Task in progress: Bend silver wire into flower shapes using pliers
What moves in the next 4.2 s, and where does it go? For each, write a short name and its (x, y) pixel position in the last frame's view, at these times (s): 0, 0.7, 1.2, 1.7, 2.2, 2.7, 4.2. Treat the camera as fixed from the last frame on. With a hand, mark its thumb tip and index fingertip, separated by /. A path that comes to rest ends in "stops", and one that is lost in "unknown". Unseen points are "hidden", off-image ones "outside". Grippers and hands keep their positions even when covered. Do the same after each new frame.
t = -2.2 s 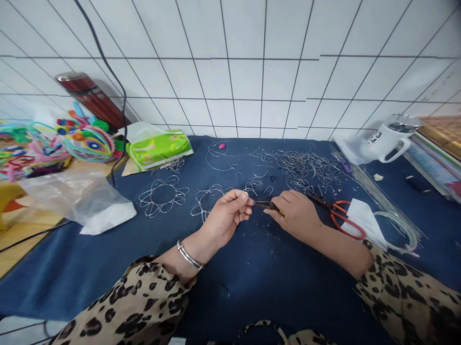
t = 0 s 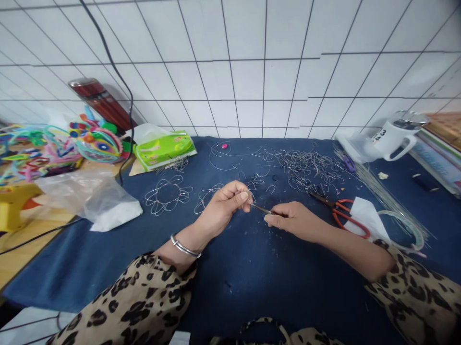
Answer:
left hand: (249, 194)/(249, 198) (249, 192)/(249, 198) (248, 202)/(251, 204) (248, 205)/(252, 208) (249, 199)/(248, 202) stops
right hand: (266, 219)/(278, 229) (265, 217)/(272, 229) (266, 215)/(272, 232) (267, 218)/(272, 236) (266, 218)/(271, 233) (267, 219)/(273, 232) (266, 224)/(273, 238)

